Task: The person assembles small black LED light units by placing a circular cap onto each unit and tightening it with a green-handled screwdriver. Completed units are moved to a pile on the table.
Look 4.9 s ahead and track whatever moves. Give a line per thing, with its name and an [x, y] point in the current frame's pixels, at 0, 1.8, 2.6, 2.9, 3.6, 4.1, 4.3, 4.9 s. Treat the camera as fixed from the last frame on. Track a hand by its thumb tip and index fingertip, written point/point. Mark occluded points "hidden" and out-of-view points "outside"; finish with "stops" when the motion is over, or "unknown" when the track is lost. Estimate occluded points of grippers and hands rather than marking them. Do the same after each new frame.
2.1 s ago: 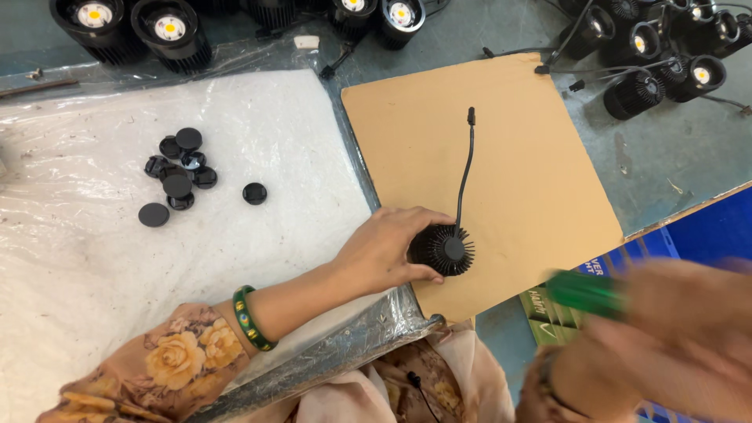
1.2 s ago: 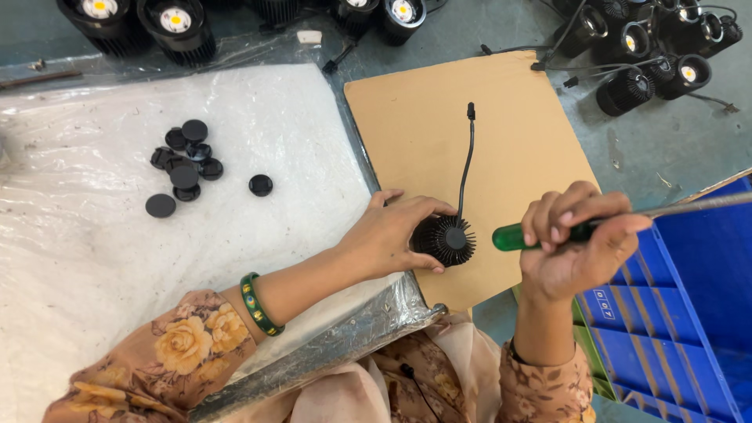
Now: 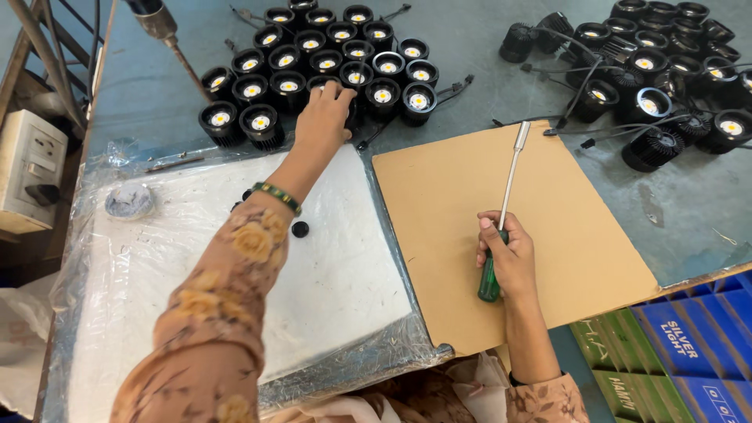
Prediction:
green-handled screwdriver: [504, 211] [596, 252] [539, 212] [534, 215] [522, 218] [513, 220] [496, 225] [489, 228]
black LED light unit: [325, 94] [352, 109] stops
black LED light unit: hidden hidden [462, 253] [460, 254] [456, 265] [453, 268] stops
right hand: [484, 220]/[480, 218] [581, 241]/[570, 239] [515, 219]/[510, 216] [510, 221]/[505, 219] [494, 234]/[495, 228] [487, 239]/[488, 229] [469, 253]/[480, 231] [466, 261]/[473, 239]

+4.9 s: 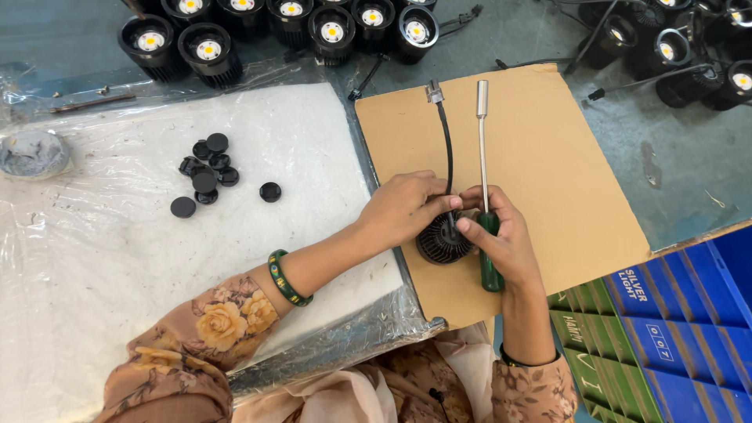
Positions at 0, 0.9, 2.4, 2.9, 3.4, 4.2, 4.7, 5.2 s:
green-handled screwdriver: [485, 188] [486, 187] [490, 188] [489, 191] [480, 192] [510, 192] [611, 212] [582, 210]
round black cap: [269, 192] [273, 194] [295, 238] [441, 239] [442, 238] [439, 229] [447, 229] [451, 230]
left hand: [458, 204]/[446, 204] [278, 193]/[289, 179] [285, 246]/[297, 230] [435, 251]/[444, 223] [428, 250]/[432, 229] [431, 242]/[429, 219] [446, 248]/[443, 219] [449, 244]/[440, 223]
right hand: [459, 224]/[466, 199] [467, 211]/[468, 191] [472, 205]/[469, 194] [470, 206]/[465, 198] [465, 213]/[455, 205] [500, 210]/[486, 200] [615, 208]/[550, 209] [558, 208]/[518, 215]

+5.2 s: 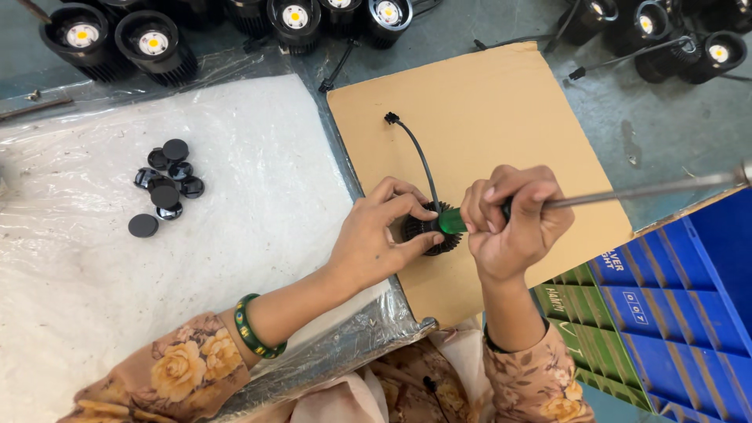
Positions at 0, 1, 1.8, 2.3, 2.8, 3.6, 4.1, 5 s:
green-handled screwdriver: [570, 202] [574, 211] [594, 218] [593, 220] [565, 245] [580, 190] [557, 186] [534, 181]
black LED light unit: [431, 229] [431, 229] [431, 229] [436, 243] [439, 241] [438, 237] [421, 211] [183, 3]
round black cap: [438, 226] [448, 228] [448, 228] [443, 239] hidden hidden [428, 201] hidden
left hand: [437, 240]/[426, 219] [438, 240]/[426, 220] [440, 251]/[433, 216] [443, 283]/[438, 213] [451, 281]/[440, 212] [444, 275]/[446, 208] [421, 239]/[417, 178] [236, 55]/outside
right hand: [547, 201]/[506, 208] [560, 207]/[525, 219] [584, 201]/[543, 218] [595, 213]/[553, 226] [539, 236]/[507, 245] [565, 190]/[534, 207] [552, 174]/[538, 189] [522, 176]/[507, 189]

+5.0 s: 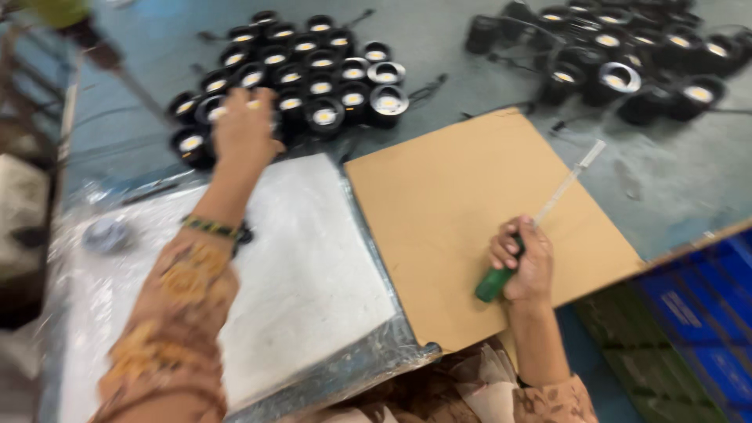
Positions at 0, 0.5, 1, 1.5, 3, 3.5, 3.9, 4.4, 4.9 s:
green-handled screwdriver: [538, 221] [530, 228] [514, 228] [520, 226] [549, 226] [548, 238] [553, 241] [556, 242] [562, 243]
black LED light unit: [249, 115] [266, 133] stops
black LED light unit: hidden hidden hidden [459, 86] [442, 291] [446, 292] [449, 283] [430, 277] [428, 289]
left hand: [284, 144]/[272, 91] [485, 171]/[493, 141] [582, 65]/[583, 48] outside [438, 234]/[455, 230] [450, 332]/[485, 285] [455, 331]/[489, 287] [443, 320]/[446, 248] [444, 296]/[458, 273]
right hand: [527, 218]/[514, 230] [517, 223]/[503, 236] [500, 223]/[488, 239] [507, 220]/[495, 233] [537, 222]/[524, 235] [546, 233]/[529, 239] [550, 234]/[535, 242] [549, 237]/[537, 244] [556, 237]/[542, 244]

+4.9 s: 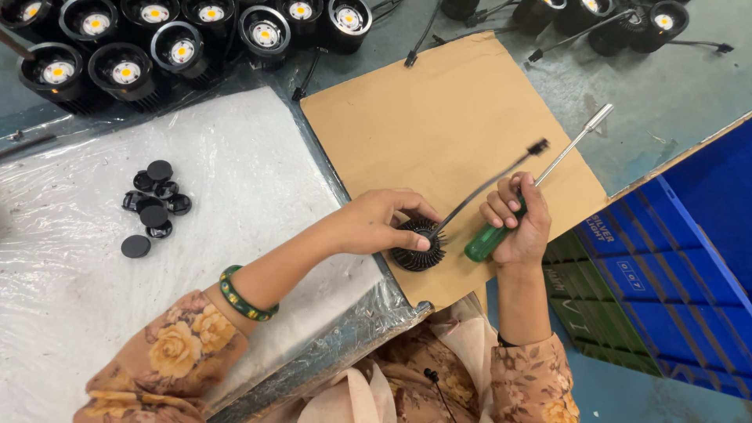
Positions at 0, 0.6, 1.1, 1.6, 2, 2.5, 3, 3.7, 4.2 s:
round black cap: [160, 170] [160, 170] [168, 164] [279, 204] [311, 226] [312, 229] [404, 243] [417, 238] [415, 237]
left hand: [427, 247]/[438, 220] [440, 232]/[426, 199] [175, 157]/[175, 133] [280, 201]/[278, 193] [303, 227]/[299, 214] [314, 245]/[317, 220] [405, 261]/[403, 234] [415, 250]/[415, 232] [408, 254]/[413, 241]
right hand: [532, 176]/[518, 184] [536, 173]/[527, 177] [535, 164]/[523, 178] [528, 174]/[517, 182] [529, 174]/[516, 184] [509, 181]/[503, 188] [508, 182]/[499, 189] [504, 187]/[495, 197] [504, 189]/[495, 199]

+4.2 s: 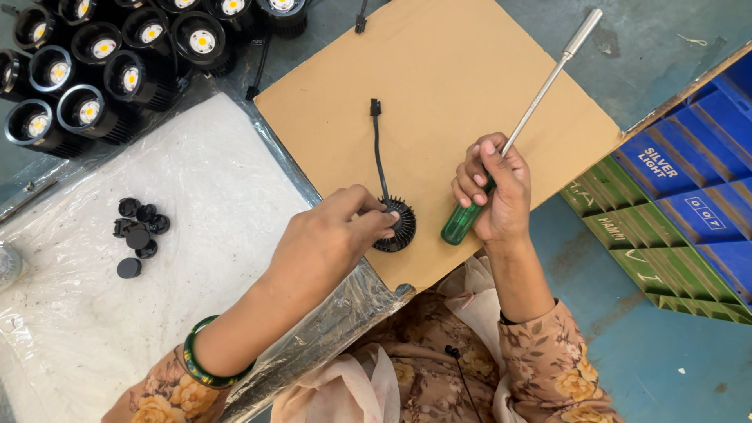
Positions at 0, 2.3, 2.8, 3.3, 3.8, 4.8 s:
green-handled screwdriver: [517, 132] [584, 219] [560, 176] [509, 176] [536, 166] [518, 131]
black LED light unit: [391, 224] [391, 224] [391, 224] [415, 213] [412, 213] [395, 218]
round black cap: [389, 216] [406, 212] [417, 205] [444, 202] [441, 199] hidden
left hand: [384, 235]/[388, 220] [409, 219]/[380, 174] [416, 236]/[393, 153] [434, 246]/[419, 163] [432, 246]/[423, 170] [408, 218]/[431, 202]
right hand: [491, 144]/[484, 157] [693, 153]/[568, 189] [521, 175]/[505, 204] [501, 122]/[497, 152] [512, 151]/[499, 188] [508, 129]/[498, 156]

